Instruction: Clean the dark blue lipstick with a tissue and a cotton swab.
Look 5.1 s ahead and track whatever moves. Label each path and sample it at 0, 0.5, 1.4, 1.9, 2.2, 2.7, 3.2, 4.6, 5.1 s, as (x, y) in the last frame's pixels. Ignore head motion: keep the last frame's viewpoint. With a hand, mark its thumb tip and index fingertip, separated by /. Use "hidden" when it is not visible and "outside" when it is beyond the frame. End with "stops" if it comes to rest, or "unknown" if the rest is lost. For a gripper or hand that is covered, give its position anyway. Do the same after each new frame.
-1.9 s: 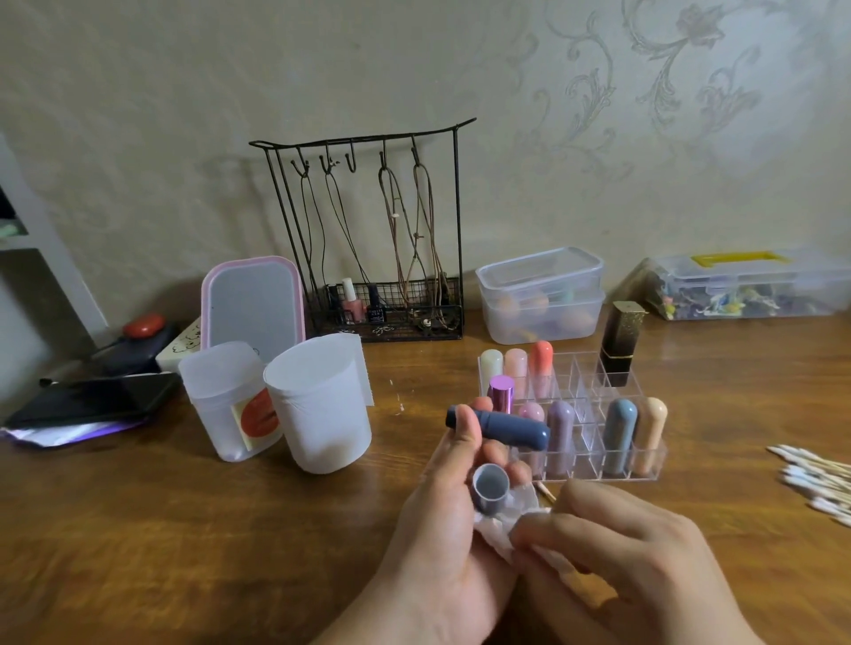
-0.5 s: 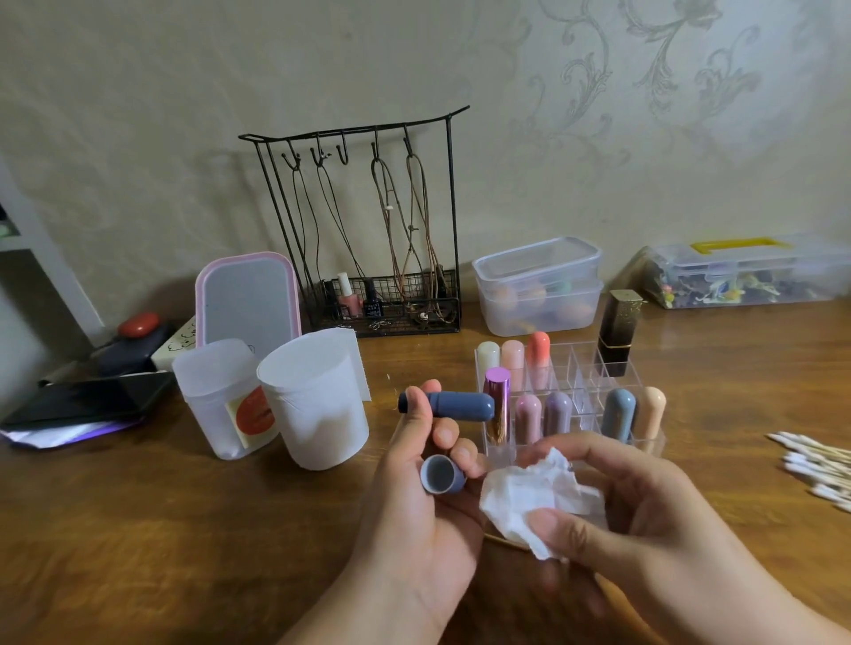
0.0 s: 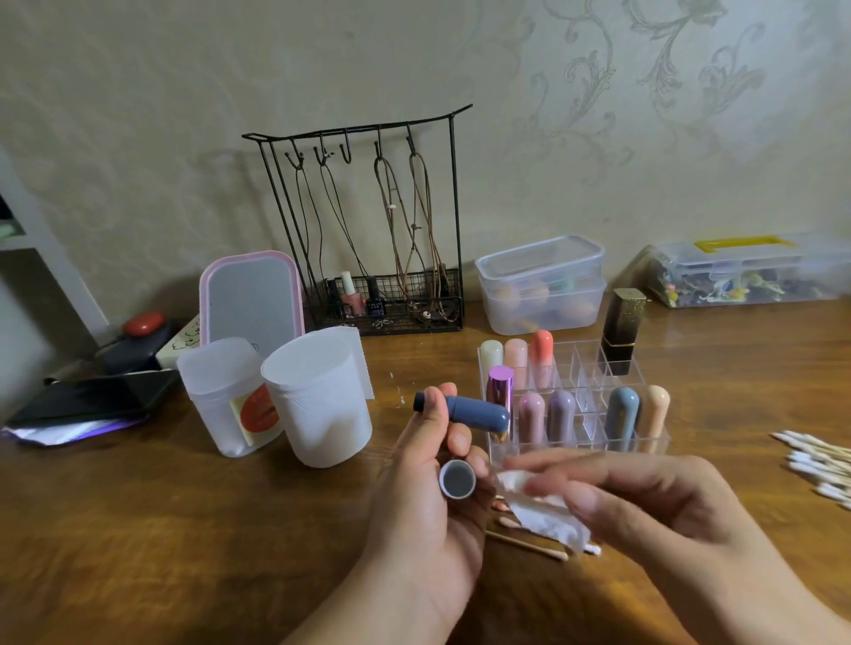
dark blue lipstick: (465, 411) (472, 414) (476, 418) (476, 418) (491, 421) (483, 414) (503, 428) (526, 422) (513, 417)
dark blue lipstick cap: (457, 479) (468, 482) (490, 505) (488, 495) (502, 504) (501, 501) (514, 513) (533, 518) (524, 510)
white tissue: (545, 511) (575, 487) (519, 525) (499, 504) (549, 517) (510, 509) (524, 528) (541, 517) (537, 511)
left hand: (442, 393)/(463, 390) (451, 395)/(473, 391) (465, 403)/(489, 402) (465, 403)/(487, 397) (483, 413)/(505, 406) (470, 410)/(491, 395) (496, 426)/(518, 415) (530, 422)/(546, 409) (519, 406)/(537, 401)
right hand: (540, 508)/(519, 498) (558, 492)/(547, 482) (510, 527)/(503, 511) (497, 532)/(481, 513) (512, 539)/(511, 524) (500, 522)/(531, 514) (542, 522)/(533, 538) (525, 527)/(555, 588) (503, 515)/(557, 583)

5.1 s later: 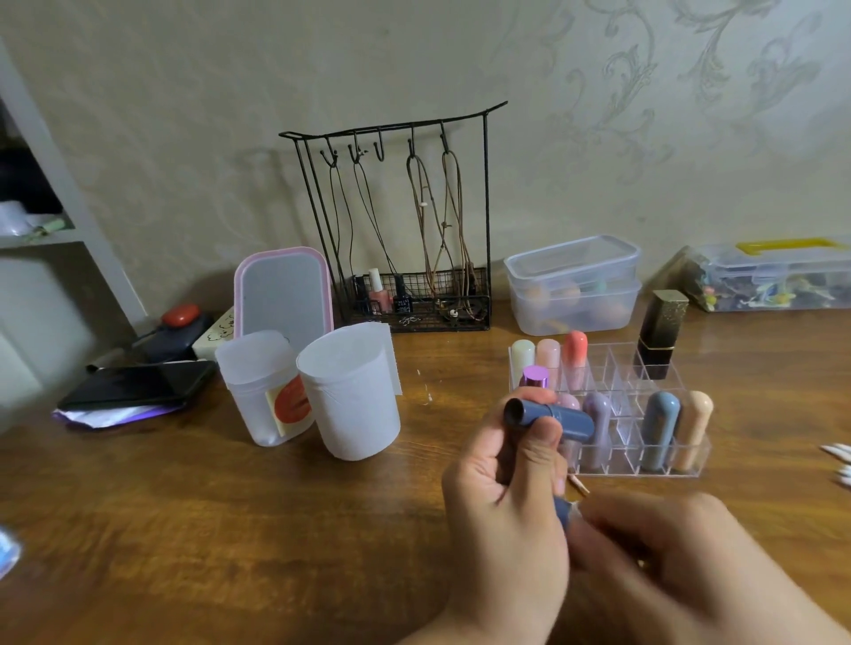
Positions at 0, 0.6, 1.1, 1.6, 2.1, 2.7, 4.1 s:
dark blue lipstick: (552, 418) (571, 427) (550, 419) (485, 378) (525, 406) (598, 470) (644, 424)
dark blue lipstick cap: (562, 512) (576, 525) (553, 510) (476, 456) (516, 492) (512, 483) (661, 393)
white tissue: (574, 513) (566, 517) (560, 520) (567, 443) (553, 496) (547, 515) hidden
left hand: (558, 407)/(577, 402) (604, 434)/(599, 412) (545, 416)/(567, 409) (456, 379)/(482, 367) (498, 399)/(527, 390) (471, 379)/(525, 387) (518, 433)/(525, 380)
right hand: (540, 516)/(595, 587) (571, 523)/(593, 597) (574, 545)/(601, 576) (598, 461)/(596, 501) (541, 551)/(560, 561) (620, 489)/(594, 458) (614, 456)/(646, 371)

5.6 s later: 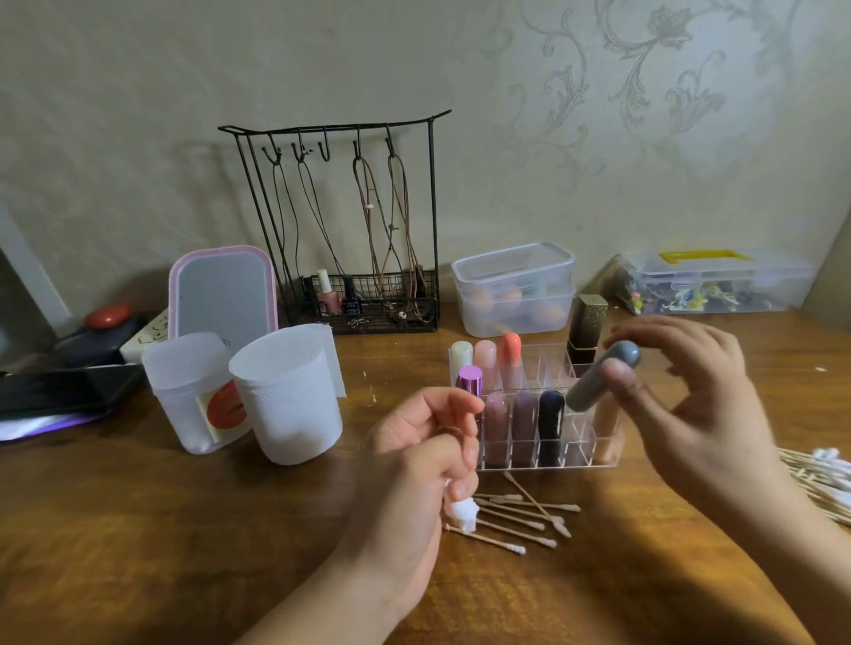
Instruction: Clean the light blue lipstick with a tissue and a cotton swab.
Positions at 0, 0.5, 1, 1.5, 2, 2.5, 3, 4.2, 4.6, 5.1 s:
white tissue: (461, 511) (478, 534) (500, 565) (491, 563) (486, 583) (507, 593) hidden (470, 442) (465, 435) (502, 432)
light blue lipstick: (590, 387) (548, 438) (500, 400) (519, 410) (541, 425) (538, 414) (618, 365) (538, 436) (541, 461) (607, 394)
light blue lipstick cap: (621, 358) (593, 397) (549, 403) (530, 413) (512, 422) (474, 429) (444, 435) hidden (436, 478) (436, 478)
left hand: (483, 467)/(503, 424) (536, 443)/(552, 479) (502, 416)/(550, 421) (513, 431)/(558, 434) (527, 443)/(559, 450) (535, 425)/(573, 443) (464, 476)/(448, 485) (475, 425)/(458, 378) (482, 423)/(459, 388) (499, 435)/(492, 379)
right hand: (599, 368)/(600, 348) (614, 402)/(567, 377) (578, 452)/(553, 408) (567, 414)/(548, 407) (693, 369)/(712, 388) (530, 472)/(517, 432) (628, 405)/(591, 384) (547, 453)/(501, 440) (542, 482)/(496, 465) (620, 411)/(559, 407)

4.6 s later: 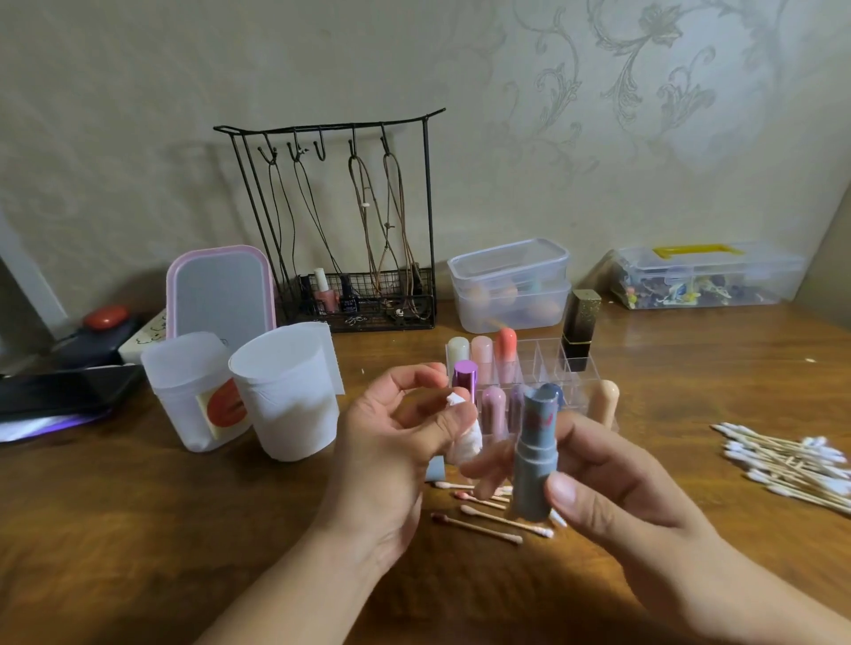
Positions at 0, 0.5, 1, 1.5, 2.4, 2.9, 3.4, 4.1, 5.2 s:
white tissue: (463, 428) (498, 424) (484, 410) (516, 440) (517, 449) (504, 451) (525, 472) (484, 420) (497, 430)
light blue lipstick: (536, 452) (600, 385) (581, 397) (592, 384) (576, 396) (562, 433) (585, 390) (531, 416) (518, 441)
left hand: (479, 416)/(456, 382) (495, 427)/(488, 373) (472, 401)/(477, 395) (508, 480)/(521, 403) (516, 458)/(503, 398) (504, 427)/(487, 394) (486, 451)/(518, 462) (529, 437)/(500, 398) (515, 419)/(512, 416)
right hand: (537, 472)/(492, 457) (611, 401)/(553, 399) (608, 413)/(552, 412) (619, 396)/(560, 404) (582, 415)/(543, 408) (571, 456)/(525, 428) (603, 398)/(558, 400) (541, 464)/(532, 432) (534, 410)/(518, 464)

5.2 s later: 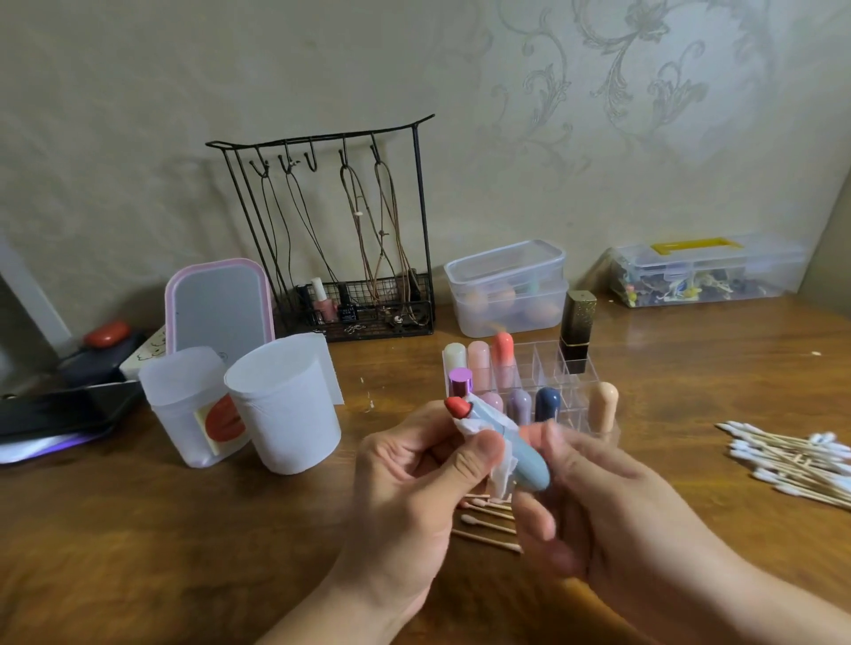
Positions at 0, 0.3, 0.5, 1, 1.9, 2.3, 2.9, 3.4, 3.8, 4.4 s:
white tissue: (489, 439) (489, 442) (496, 451) (484, 444) (491, 446) (488, 450) (492, 458) (490, 458) (444, 437) (469, 463)
light blue lipstick: (511, 450) (510, 446) (514, 452) (510, 439) (501, 445) (500, 442) (501, 450) (501, 446) (532, 397) (511, 423)
left hand: (505, 428)/(505, 423) (503, 428)/(506, 436) (504, 432)/(510, 432) (491, 420)/(510, 418) (494, 426)/(503, 425) (493, 428)/(506, 421) (495, 422)/(514, 425) (495, 427)/(516, 413) (457, 402)/(475, 378) (532, 436)/(538, 459)
right hand: (526, 417)/(512, 473) (517, 477)/(503, 516) (542, 440)/(559, 542) (547, 470)/(558, 537) (538, 460)/(542, 543) (543, 442)/(551, 562) (542, 493)/(560, 578) (513, 436)/(507, 535) (542, 397)/(527, 444) (510, 556)/(552, 574)

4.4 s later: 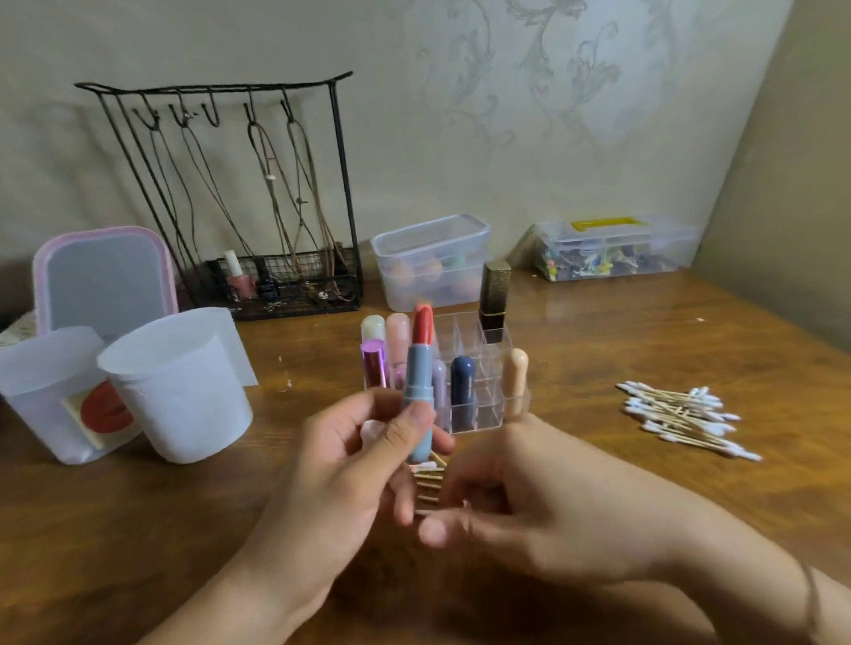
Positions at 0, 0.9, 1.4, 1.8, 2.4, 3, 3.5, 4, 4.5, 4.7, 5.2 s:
white tissue: (375, 434) (424, 476) (407, 497) (398, 501) (389, 454) (386, 456) (384, 457) (392, 461) (398, 465) (377, 449) (367, 444)
light blue lipstick: (419, 391) (479, 440) (446, 423) (427, 416) (439, 418) (433, 428) (428, 436) (430, 443) (429, 445) (420, 436) (415, 425)
wooden cotton swab: hidden hidden (564, 318) (481, 387) (467, 420) (476, 403) (472, 410) (471, 414) (468, 421) (463, 415) (469, 405)
left hand: (438, 402)/(447, 425) (492, 466)/(494, 461) (453, 425)/(477, 432) (425, 420)/(457, 423) (459, 436)/(467, 424) (469, 461)/(427, 446) (464, 466)/(420, 453) (464, 478)/(425, 463) (453, 493)/(423, 461) (458, 462)/(416, 447) (455, 443)/(410, 443)
right hand: (415, 523)/(457, 537) (639, 373)/(640, 377) (577, 309)/(550, 314) (479, 396)/(472, 400) (461, 428)/(451, 430) (467, 424)/(467, 431) (464, 431)/(470, 447) (461, 429)/(473, 453) (460, 445)/(469, 459) (458, 435)/(465, 450) (462, 431)/(465, 441)

